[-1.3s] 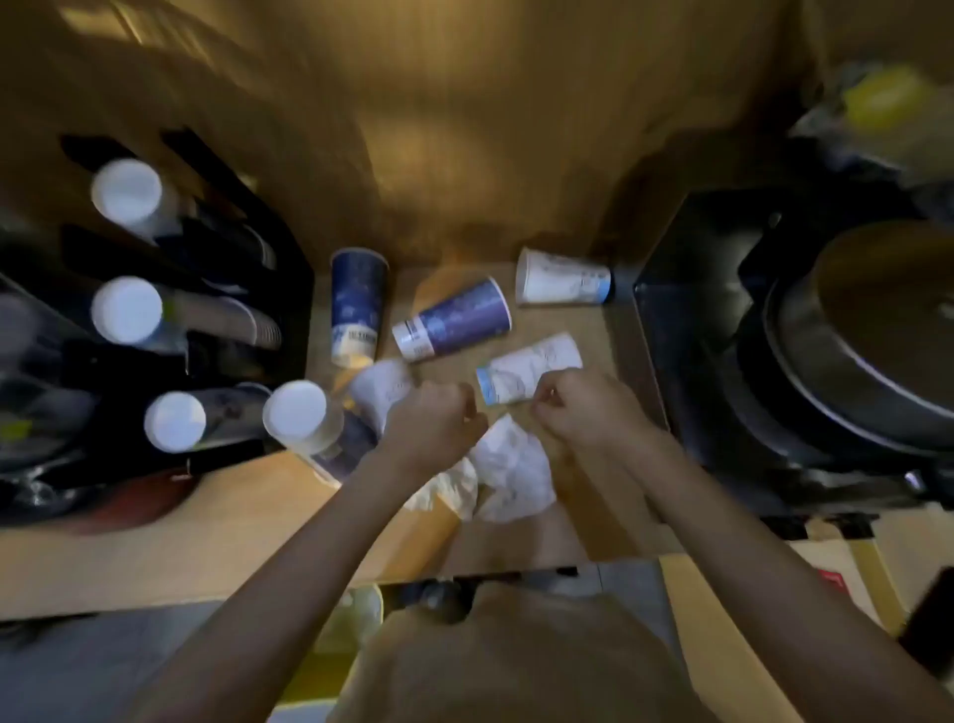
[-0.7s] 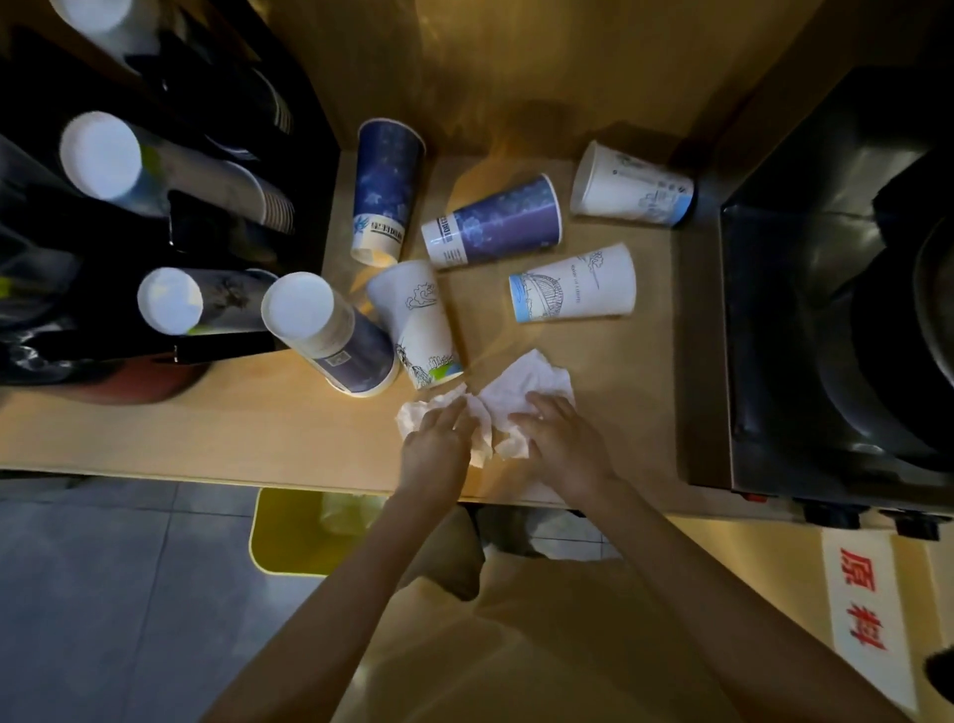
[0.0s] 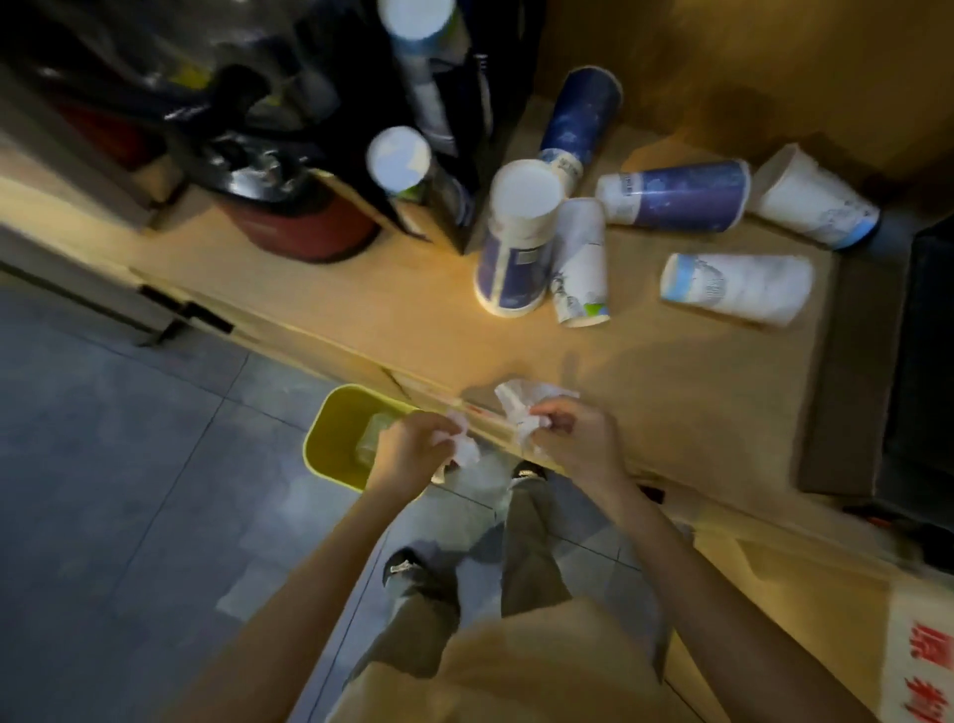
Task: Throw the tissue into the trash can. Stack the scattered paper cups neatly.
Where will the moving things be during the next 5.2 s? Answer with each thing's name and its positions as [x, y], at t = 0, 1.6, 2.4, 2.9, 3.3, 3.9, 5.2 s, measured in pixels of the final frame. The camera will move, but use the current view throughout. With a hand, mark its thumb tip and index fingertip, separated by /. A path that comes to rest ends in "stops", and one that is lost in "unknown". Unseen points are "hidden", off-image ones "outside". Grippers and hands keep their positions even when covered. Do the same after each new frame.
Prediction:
crumpled white tissue: [528, 407] [395, 441] hidden hidden hidden hidden hidden
white paper cup with green and blue base: [580, 262] [580, 262] [580, 262] [580, 262] [588, 251] [609, 251] [644, 289]
white paper cup with blue base: [738, 286] [738, 286] [738, 286] [738, 286] [738, 286] [758, 285] [674, 261]
left hand: [458, 443]/[455, 431] [365, 454]/[367, 456] [397, 371]/[392, 380] [615, 306]/[596, 281] [614, 307]/[554, 274] [637, 302]/[585, 280] [652, 303]/[636, 281]
right hand: [539, 434]/[528, 421] [401, 454]/[404, 443] [439, 370]/[432, 362] [730, 355]/[730, 339] [732, 290]/[726, 312] [775, 255]/[766, 273] [669, 270]/[757, 195]

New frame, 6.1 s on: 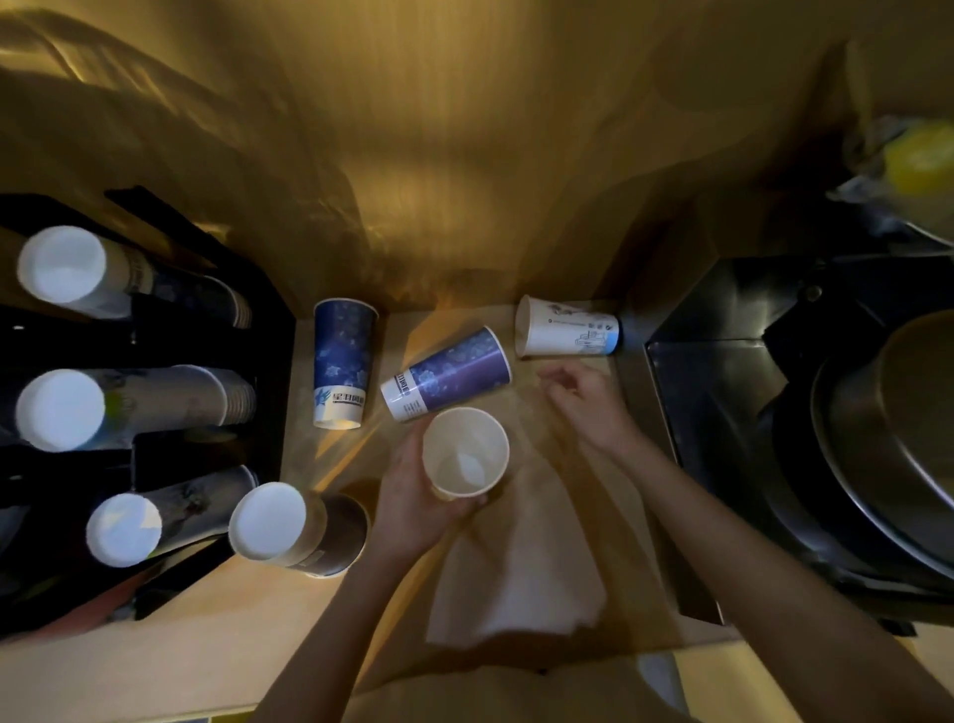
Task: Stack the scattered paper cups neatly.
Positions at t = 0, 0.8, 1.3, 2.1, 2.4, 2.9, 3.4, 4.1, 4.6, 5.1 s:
white paper cup with green and blue base: [461, 470] [475, 421] [477, 417] [476, 415] [477, 419] [552, 409] [578, 404] stops
white paper cup with blue base: [465, 452] [480, 405] [482, 402] hidden hidden hidden hidden hidden hidden hidden
white paper cup with blue base: [566, 329] [567, 340] [556, 264] [477, 404] [480, 405] [559, 392] [589, 387] stops
left hand: [493, 494]/[440, 410] [506, 440]/[454, 367] [503, 444]/[456, 366] [502, 446]/[458, 371] [505, 451]/[461, 377] [575, 444]/[537, 368] [610, 433]/[558, 356] [378, 311]/[370, 309] [373, 347]/[306, 330] [376, 349]/[333, 339]
right hand: [544, 383]/[534, 373] [544, 364]/[545, 308] [530, 275]/[626, 216] [474, 448]/[521, 383] [490, 434]/[515, 386] [594, 407]/[591, 391] [619, 390]/[618, 377] [451, 365]/[451, 373] [448, 343]/[455, 371] [431, 349]/[453, 340]

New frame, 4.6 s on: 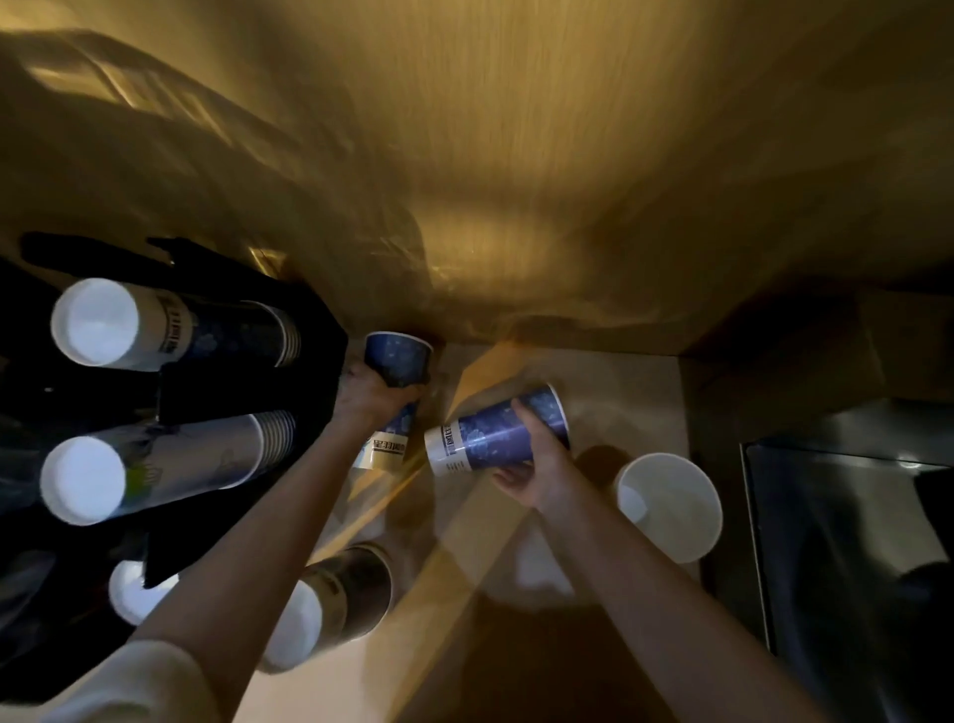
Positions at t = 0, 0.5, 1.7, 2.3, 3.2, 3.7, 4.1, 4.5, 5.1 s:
blue patterned paper cup: [391, 398] [399, 399] [523, 580] [530, 556] [530, 606] stops
blue patterned paper cup: [498, 431] [494, 422] [514, 561] [524, 571] stops
blue paper cup with QR code: [328, 604] [328, 604] [328, 604] [328, 604] [328, 604] [328, 604] [322, 608] [355, 565] [457, 534]
left hand: [423, 392]/[355, 360] [425, 401]/[382, 375] [549, 647]/[493, 497] [545, 618]/[493, 493] [499, 593]/[474, 521] [300, 699]/[242, 647] [341, 645]/[290, 586] [299, 627]/[277, 562] [350, 680]/[304, 488]
right hand: [506, 406]/[509, 429] [486, 415]/[511, 400] [511, 597]/[530, 526] [566, 587]/[571, 526] [547, 585]/[531, 569] [323, 673]/[271, 591] [288, 659]/[248, 581] [367, 570]/[380, 473] [559, 533]/[551, 460]

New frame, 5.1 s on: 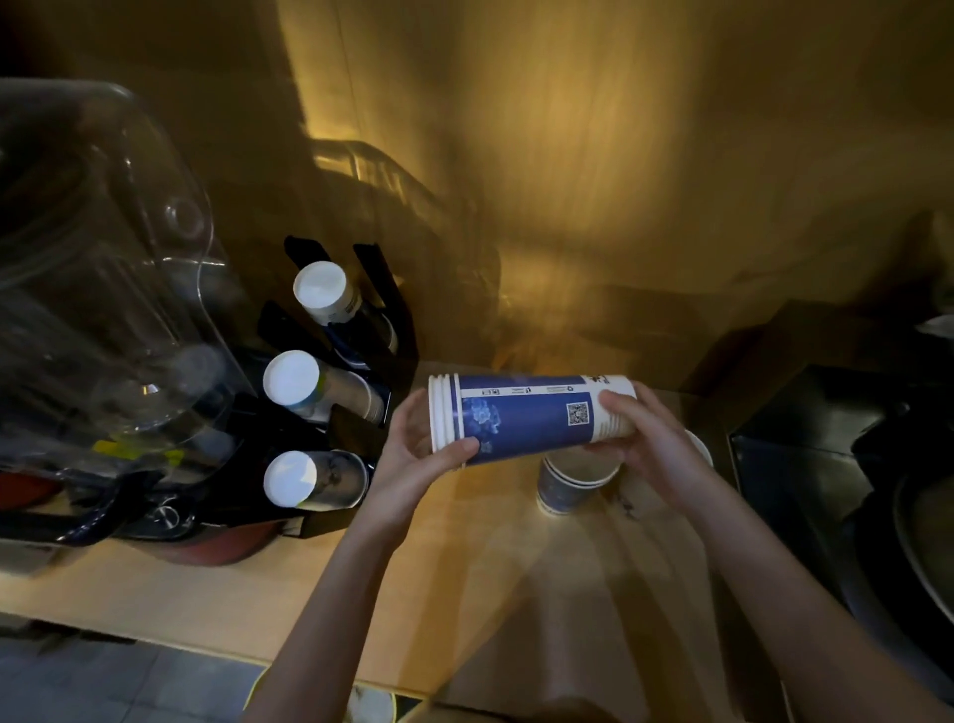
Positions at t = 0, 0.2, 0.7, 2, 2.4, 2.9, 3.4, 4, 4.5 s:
blue paper cup with QR code: [534, 416] [541, 425] [564, 435] [601, 424] [587, 447] [587, 447] [587, 447] [587, 447] hidden
blue patterned paper cup: hidden hidden hidden [485, 400] [503, 403] [561, 430] [568, 451] [667, 352] [589, 435]
white paper cup with blue and green base: hidden hidden hidden hidden hidden hidden hidden [448, 410] [474, 425]
left hand: [483, 454]/[437, 386] [495, 454]/[456, 384] [535, 447]/[495, 389] [445, 431]/[475, 421] [463, 435]/[477, 424] [556, 438]/[491, 387] [575, 447]/[503, 396] [408, 413]/[454, 414] [430, 426]/[469, 430]
right hand: [602, 400]/[592, 387] [598, 407]/[597, 395] [549, 476]/[551, 380] [570, 463]/[621, 392] [570, 480]/[597, 420] [548, 476]/[550, 383] [546, 499]/[544, 402] [639, 382]/[707, 293] [570, 474]/[615, 400]

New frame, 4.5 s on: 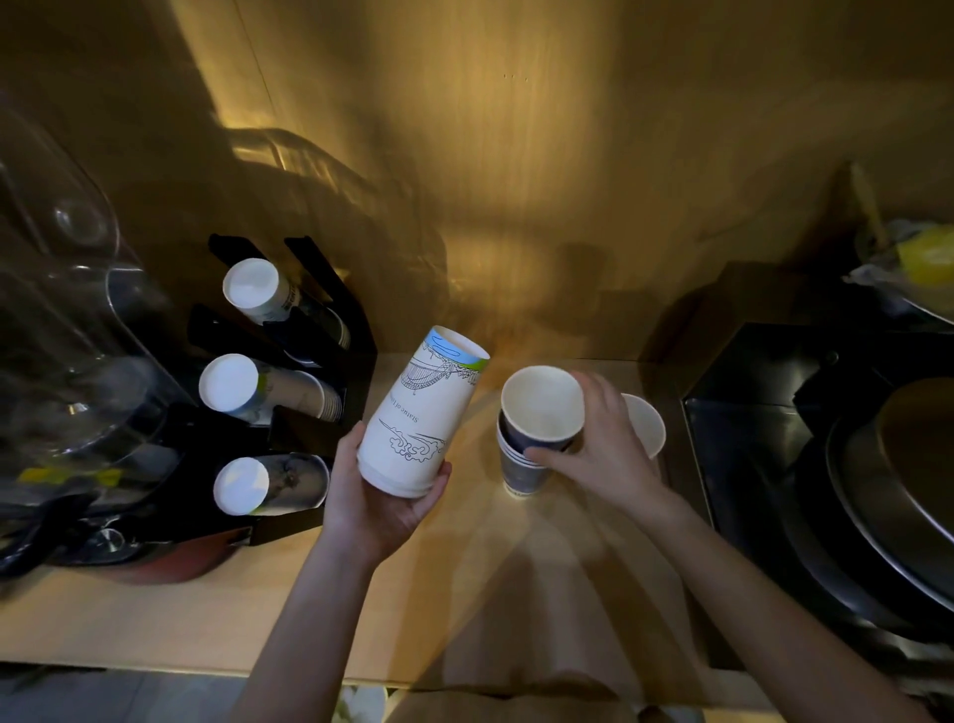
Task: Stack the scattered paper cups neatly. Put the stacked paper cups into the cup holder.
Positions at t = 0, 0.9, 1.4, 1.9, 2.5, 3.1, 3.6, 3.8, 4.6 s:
white paper cup with green and blue base: [639, 437] [639, 437] [639, 437] [639, 437] [639, 437] [639, 437] [662, 441] [682, 414] [286, 351]
white paper cup with blue and green base: [423, 413] [546, 421] [669, 389] [667, 374] hidden hidden hidden hidden hidden
white paper cup with blue base: hidden hidden [540, 387] [662, 326] [656, 409] [639, 430] [656, 423] [676, 396] hidden
left hand: [377, 418]/[419, 418] [538, 416]/[493, 369] [492, 353]/[508, 363] [710, 359]/[667, 268] [687, 445]/[657, 375] [668, 466]/[648, 393] [686, 466]/[670, 382] [716, 436]/[677, 335] [319, 466]/[235, 379]
right hand: [524, 452]/[565, 375] [522, 467]/[522, 371] [628, 430]/[637, 346] [621, 396]/[670, 314] [611, 454]/[647, 412] [627, 485]/[639, 444] [685, 440]/[638, 448] [716, 398]/[658, 402] [260, 452]/[293, 353]

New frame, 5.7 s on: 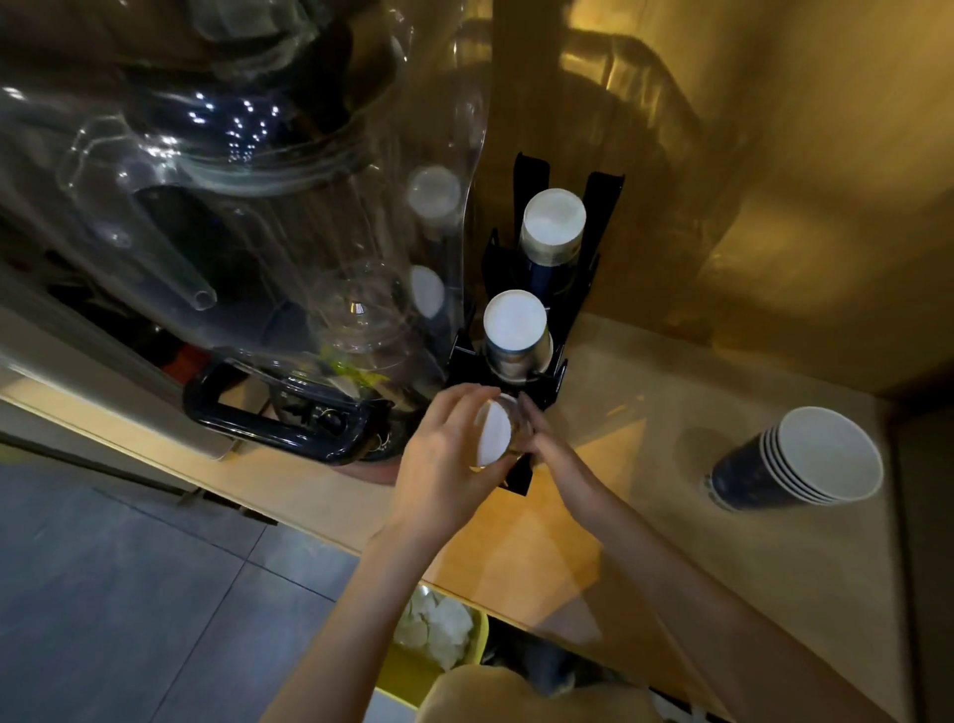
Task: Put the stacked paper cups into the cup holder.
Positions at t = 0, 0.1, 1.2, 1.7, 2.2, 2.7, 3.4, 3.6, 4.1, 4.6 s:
white paper cup with green and blue base: [498, 431] [501, 429] [517, 426] [494, 425] stops
blue patterned paper cup: [763, 471] [763, 471] [763, 471] [763, 471] [799, 465] [834, 444] [691, 162] [642, 95] [575, 170] [560, 225]
blue patterned paper cup: [829, 453] [829, 453] [829, 453] [829, 453] [836, 453] [877, 434] hidden hidden hidden hidden
left hand: [513, 456]/[496, 389] [512, 455]/[496, 387] [537, 433]/[503, 388] [767, 431]/[749, 416] [845, 512]/[827, 396] [933, 491]/[885, 362] [691, 312]/[606, 205] [650, 216]/[551, 123] [637, 134]/[592, 57] [595, 221]/[550, 180]
right hand: [500, 439]/[513, 389] [502, 435]/[506, 400] [555, 439]/[544, 433] [869, 459]/[833, 448] [816, 544]/[801, 524] [898, 422]/[825, 431] [673, 270]/[686, 195] [604, 213]/[651, 109] [541, 251]/[588, 170] [555, 255]/[575, 212]

